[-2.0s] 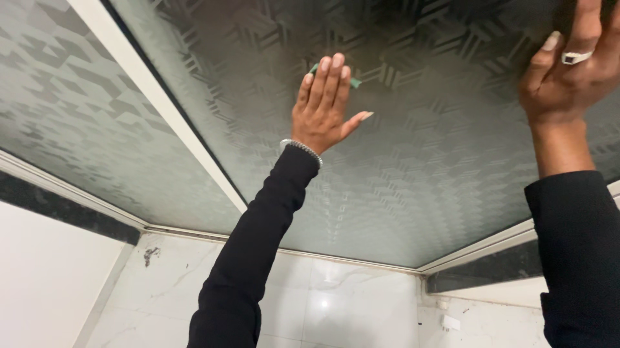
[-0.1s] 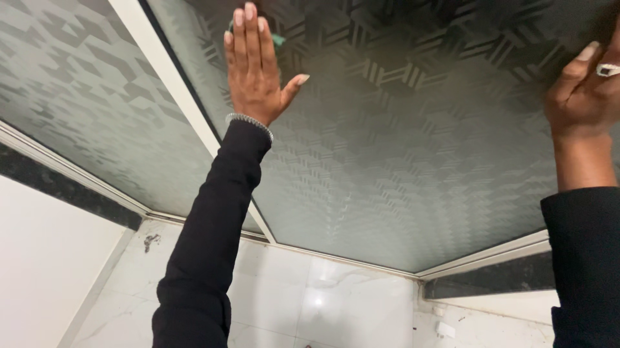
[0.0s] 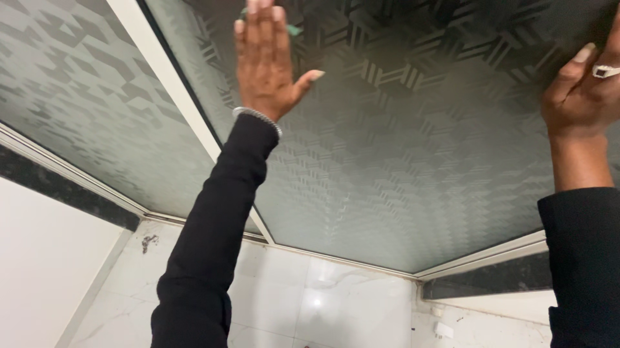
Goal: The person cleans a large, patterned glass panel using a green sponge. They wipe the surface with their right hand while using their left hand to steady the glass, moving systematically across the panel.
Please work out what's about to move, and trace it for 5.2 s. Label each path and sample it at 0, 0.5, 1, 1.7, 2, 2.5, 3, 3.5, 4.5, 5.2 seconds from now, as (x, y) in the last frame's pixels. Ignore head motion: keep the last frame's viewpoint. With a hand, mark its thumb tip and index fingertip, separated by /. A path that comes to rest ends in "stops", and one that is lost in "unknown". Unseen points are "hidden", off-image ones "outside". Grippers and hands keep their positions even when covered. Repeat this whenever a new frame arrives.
green scouring sponge: (268, 29) (333, 62) (335, 4) (307, 26) (383, 33) (396, 31) (262, 20) (364, 25) (482, 39) (485, 41)
left hand: (321, 72)/(277, 9) (364, 106)/(348, 48) (374, 52)/outside (353, 72)/(312, 16) (421, 87)/(401, 11) (431, 82)/(419, 15) (307, 59)/(264, 4) (401, 77)/(375, 17) (433, 67)/(471, 41) (429, 72)/(457, 41)
right hand: (588, 50)/outside (585, 53)/(614, 4) (587, 54)/(617, 4) (585, 44)/outside (580, 46)/(602, 1) (573, 49)/(607, 4) (593, 57)/(607, 21) (592, 44)/outside (575, 42)/outside (556, 53)/(590, 7)

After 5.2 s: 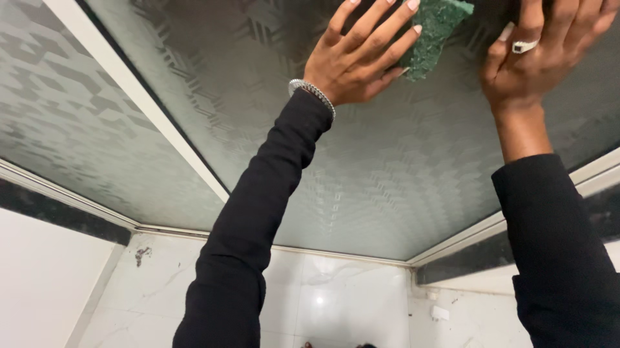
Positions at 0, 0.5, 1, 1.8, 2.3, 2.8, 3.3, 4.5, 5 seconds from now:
green scouring sponge: (432, 29) (420, 29) (489, 21) (467, 38) (613, 59) (536, 47) (608, 77) (560, 98) (426, 115)
left hand: (386, 63)/(406, 31) (377, 70)/(393, 20) (383, 75)/(390, 15) (378, 68)/(384, 14) (379, 66)/(387, 8) (379, 68)/(390, 9) (378, 69)/(390, 9) (372, 124)/(380, 94) (371, 126)/(379, 95)
right hand: (502, 36)/outside (400, 75)/(399, 56) (462, 53)/(467, 15) (446, 71)/(450, 32) (609, 66)/outside (503, 75)/(525, 42) (592, 90)/outside (526, 114)/(556, 87) (415, 129)/(406, 113)

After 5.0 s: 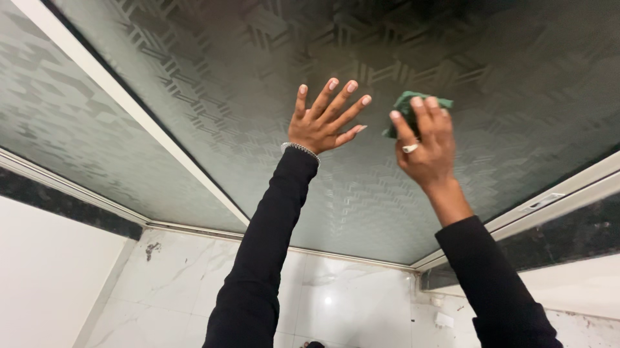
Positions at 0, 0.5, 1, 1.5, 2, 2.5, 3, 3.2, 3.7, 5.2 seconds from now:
green scouring sponge: (417, 114) (534, 100) (438, 127) (480, 103) (493, 133) (480, 126) (536, 128) (502, 140) (512, 136) (477, 125)
right hand: (406, 128)/(397, 112) (506, 115)/(539, 91) (423, 142)/(423, 124) (455, 120)/(470, 95) (476, 149)/(487, 129) (460, 142)/(472, 119) (502, 148)/(532, 124) (484, 153)/(509, 131) (487, 140)/(524, 133) (454, 132)/(491, 121)

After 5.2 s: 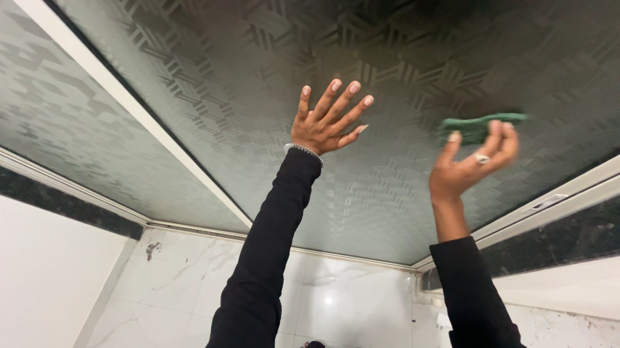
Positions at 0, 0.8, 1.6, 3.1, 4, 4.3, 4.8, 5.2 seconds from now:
green scouring sponge: (479, 129) (442, 130) (431, 126) (397, 124) (405, 107) (395, 109) (388, 114) (373, 120)
left hand: (365, 123)/(370, 96) (367, 124)/(373, 97) (368, 124)/(373, 96) (363, 124)/(373, 97) (366, 136)/(372, 94) (368, 133)/(371, 93) stops
right hand: (455, 135)/(493, 124) (427, 137)/(456, 122) (414, 133)/(441, 118) (383, 138)/(403, 115) (390, 122)/(411, 101) (384, 124)/(401, 102) (374, 129)/(390, 109) (365, 141)/(374, 117)

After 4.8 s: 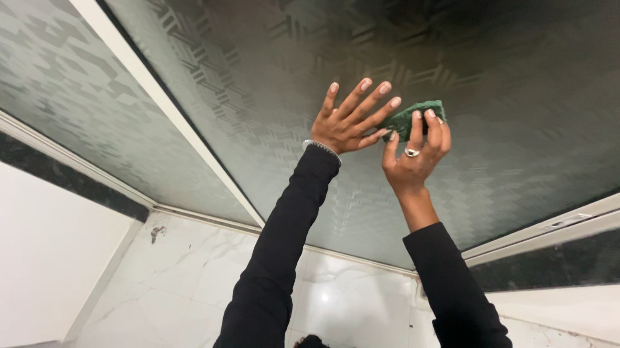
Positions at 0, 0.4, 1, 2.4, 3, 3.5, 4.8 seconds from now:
green scouring sponge: (413, 120) (397, 125) (399, 128) (321, 120) (244, 106) (238, 112) (255, 112)
left hand: (389, 133)/(398, 98) (388, 133)/(398, 97) (387, 124)/(410, 119) (316, 131)/(317, 112) (247, 113)/(236, 92) (278, 131)/(235, 103) (270, 124)/(254, 104)
right hand: (396, 133)/(415, 115) (386, 144)/(399, 121) (449, 133)/(481, 112) (480, 146)/(515, 128) (482, 143)/(516, 124) (480, 139)/(515, 121) (476, 140)/(509, 124)

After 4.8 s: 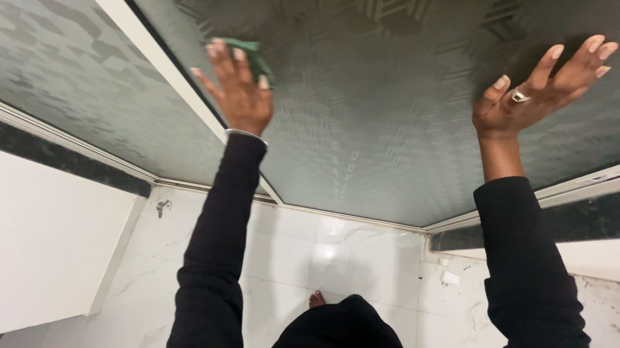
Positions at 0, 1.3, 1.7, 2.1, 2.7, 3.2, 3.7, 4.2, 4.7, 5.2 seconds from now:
green scouring sponge: (243, 62) (338, 76) (402, 88) (410, 89) (292, 80) (204, 76) (267, 75) (382, 90) (435, 97) (321, 77)
left hand: (262, 77)/(241, 51) (357, 95)/(338, 65) (410, 107)/(408, 77) (409, 109)/(416, 79) (308, 98)/(293, 67) (223, 88)/(193, 60) (284, 94)/(266, 63) (379, 105)/(388, 81) (425, 112)/(438, 86) (329, 99)/(322, 62)

